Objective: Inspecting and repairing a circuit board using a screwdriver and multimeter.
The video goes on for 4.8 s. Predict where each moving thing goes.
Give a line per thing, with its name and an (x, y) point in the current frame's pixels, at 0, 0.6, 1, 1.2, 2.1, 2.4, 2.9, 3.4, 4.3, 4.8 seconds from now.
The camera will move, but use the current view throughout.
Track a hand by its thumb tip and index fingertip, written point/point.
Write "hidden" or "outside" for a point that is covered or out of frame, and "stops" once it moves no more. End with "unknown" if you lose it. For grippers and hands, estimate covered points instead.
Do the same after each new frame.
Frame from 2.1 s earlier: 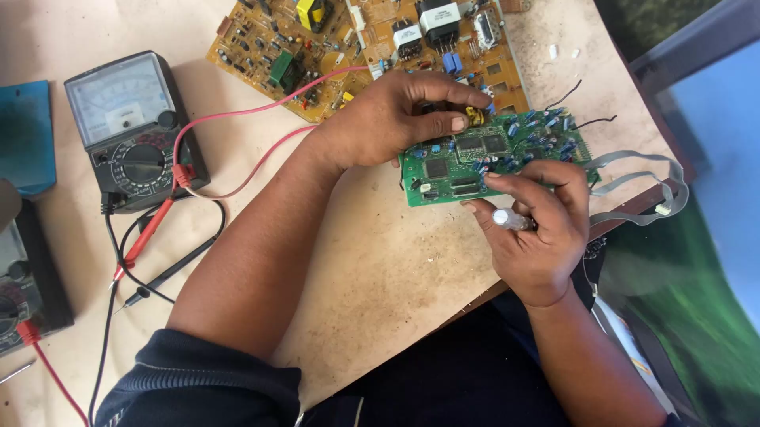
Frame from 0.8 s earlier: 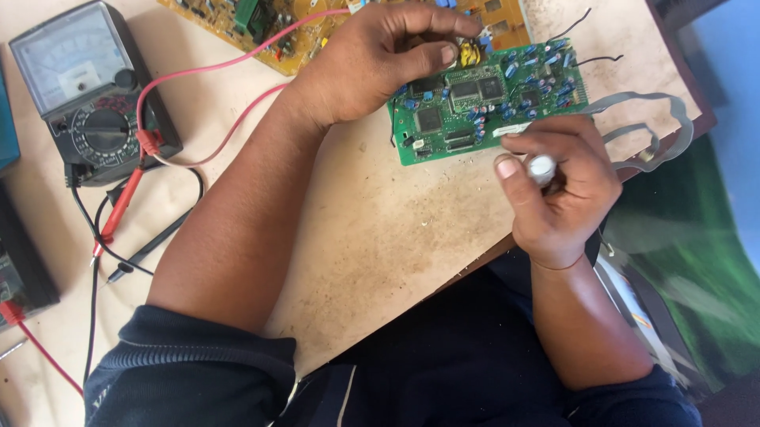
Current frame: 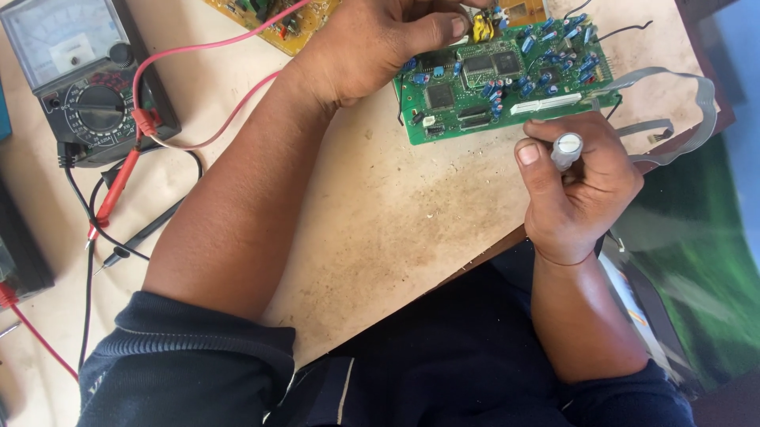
green circuit board with ribbon cables: (503, 79) (511, 57) (511, 56) (512, 56) (498, 71) (476, 79) (472, 101) (465, 106) (472, 107) (476, 105)
screwdriver with clear and yellow handle: (565, 152) (554, 152) (550, 152) (550, 152) (574, 172) (668, 196) (603, 184) (556, 182) (558, 203) (560, 201)
left hand: (455, 34)/(469, 11) (447, 23)/(458, 15) (448, 20)/(458, 15) (443, 21)/(453, 19) (438, 28)/(452, 26) (421, 57)/outside (445, 95)/(481, 42) (442, 107)/(473, 56) (462, 108)/(484, 50) (463, 108)/(488, 48)
right hand: (527, 144)/(535, 131) (516, 147)/(526, 131) (514, 148)/(523, 134) (514, 147)/(523, 134) (533, 153)/(558, 147) (640, 167)/(594, 160) (538, 167)/(562, 145) (514, 155)/(524, 127) (509, 173)/(525, 177) (514, 167)/(531, 176)

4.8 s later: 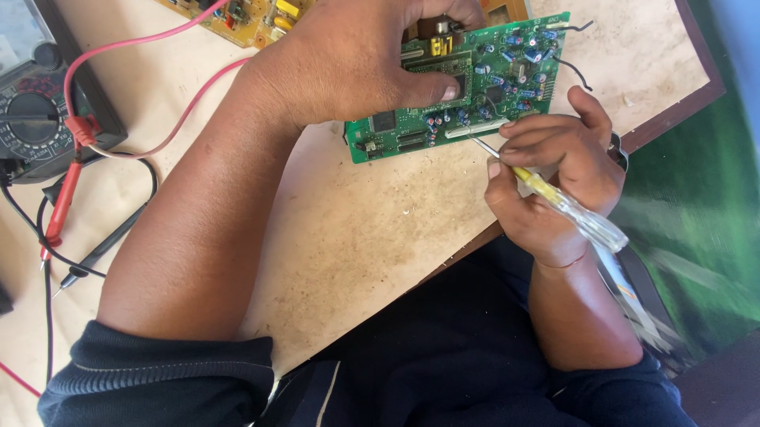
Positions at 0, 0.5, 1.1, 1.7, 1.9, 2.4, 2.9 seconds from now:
green circuit board with ribbon cables: (456, 89) (456, 87) (575, 60) (557, 135) (506, 126) (461, 121) (449, 119)
screwdriver with clear and yellow handle: (549, 192) (609, 196) (713, 147) (689, 206) (638, 169) (654, 190) (538, 188)
left hand: (441, 93)/(467, 22) (443, 95)/(466, 21) (500, 72)/(576, 1) (463, 206)/(550, 16) (444, 164)/(475, 60) (414, 122)/(420, 88) (413, 123)/(428, 89)
right hand: (499, 156)/(518, 167) (594, 156)/(610, 131) (625, 132)/(736, 54) (632, 188)/(638, 173) (592, 127)/(595, 132) (603, 148)/(609, 119) (496, 143)/(521, 146)

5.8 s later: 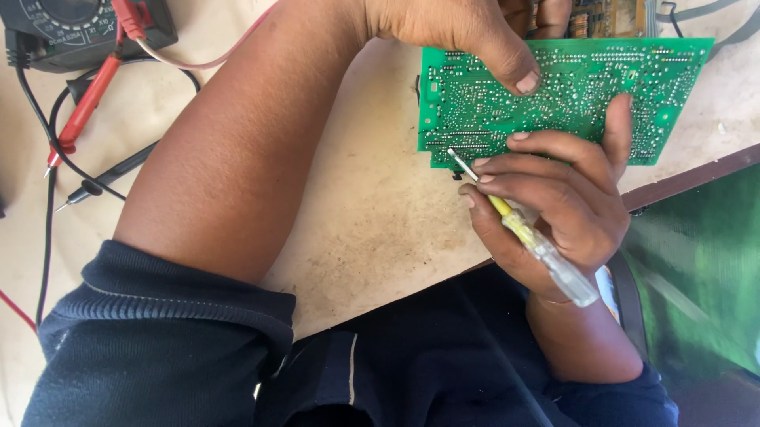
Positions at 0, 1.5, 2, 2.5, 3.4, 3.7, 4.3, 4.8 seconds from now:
green circuit board with ribbon cables: (552, 103) (532, 107) (532, 113) (552, 116) (542, 110) stops
screwdriver with clear and yellow handle: (520, 225) (534, 233) (513, 223) (541, 238) (583, 193) (578, 194) stops
left hand: (526, 90)/(548, 46) (509, 99)/(533, 54) (504, 105)/(520, 71) (515, 107)/(528, 78) (525, 77)/(524, 65) (522, 79)/(521, 64) stops
right hand: (467, 179)/(489, 188) (483, 178)/(508, 186) (463, 180)/(480, 185) (489, 189)/(510, 191) (529, 136)/(565, 144) (529, 137)/(560, 149) (525, 135)/(557, 144) (520, 136)/(554, 149)

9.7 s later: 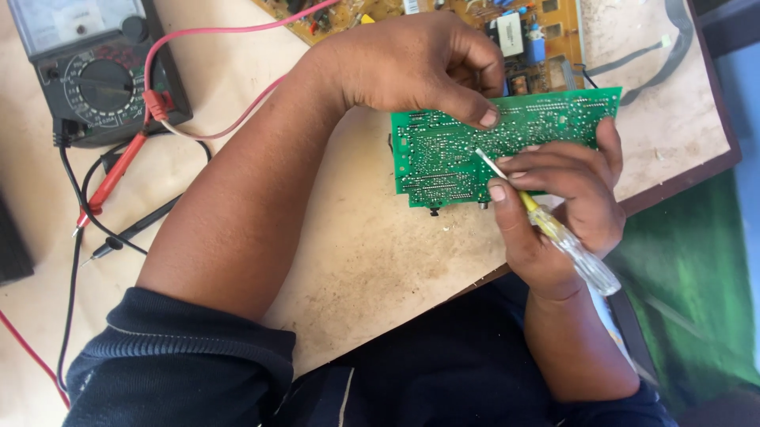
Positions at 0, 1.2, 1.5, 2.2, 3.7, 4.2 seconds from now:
green circuit board with ribbon cables: (503, 148) (528, 139) (528, 138) stops
screwdriver with clear and yellow handle: (546, 222) (582, 219) (585, 224) (578, 222) (551, 225) (557, 211)
left hand: (485, 126)/(482, 114) (504, 122)/(494, 112) (506, 122)/(494, 112) (503, 120)/(496, 107) (497, 120)/(493, 105) (508, 116)/(496, 106)
right hand: (497, 174)/(521, 182) (541, 171)/(568, 175) (542, 179)/(571, 179) (534, 178)/(563, 183) (506, 179)/(533, 188) (521, 186)/(537, 170)

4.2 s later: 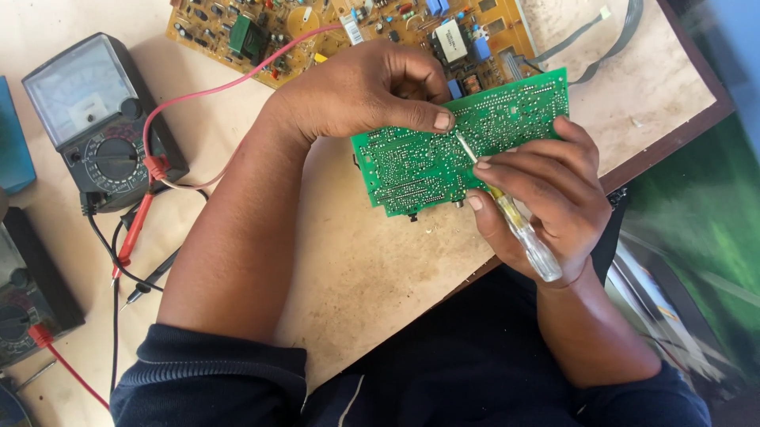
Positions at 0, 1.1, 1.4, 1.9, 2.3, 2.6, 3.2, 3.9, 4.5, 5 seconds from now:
green circuit board with ribbon cables: (463, 142) (463, 143) (464, 143) (463, 144) (464, 144) (465, 143) (467, 142) (465, 140) (464, 130) (510, 114)
screwdriver with clear and yellow handle: (508, 208) (494, 234) (483, 218) (482, 219) (494, 232) (477, 231) (490, 234) (482, 234) (510, 204) (574, 149)
left hand: (446, 127)/(437, 119) (442, 126)/(438, 122) (445, 129)/(441, 120) (449, 128)/(440, 120) (449, 128)/(442, 120) (451, 127)/(442, 119) (450, 128)/(441, 119) (453, 126)/(444, 117) (440, 102)/(440, 108) (444, 36)/(469, 59)
right hand: (469, 190)/(479, 172) (456, 212)/(453, 204) (452, 198)/(460, 184) (446, 201)/(451, 192) (454, 212)/(461, 208) (440, 220)/(437, 210) (447, 207)/(455, 208) (439, 209)/(446, 208) (433, 209)/(464, 182) (484, 147)/(518, 99)

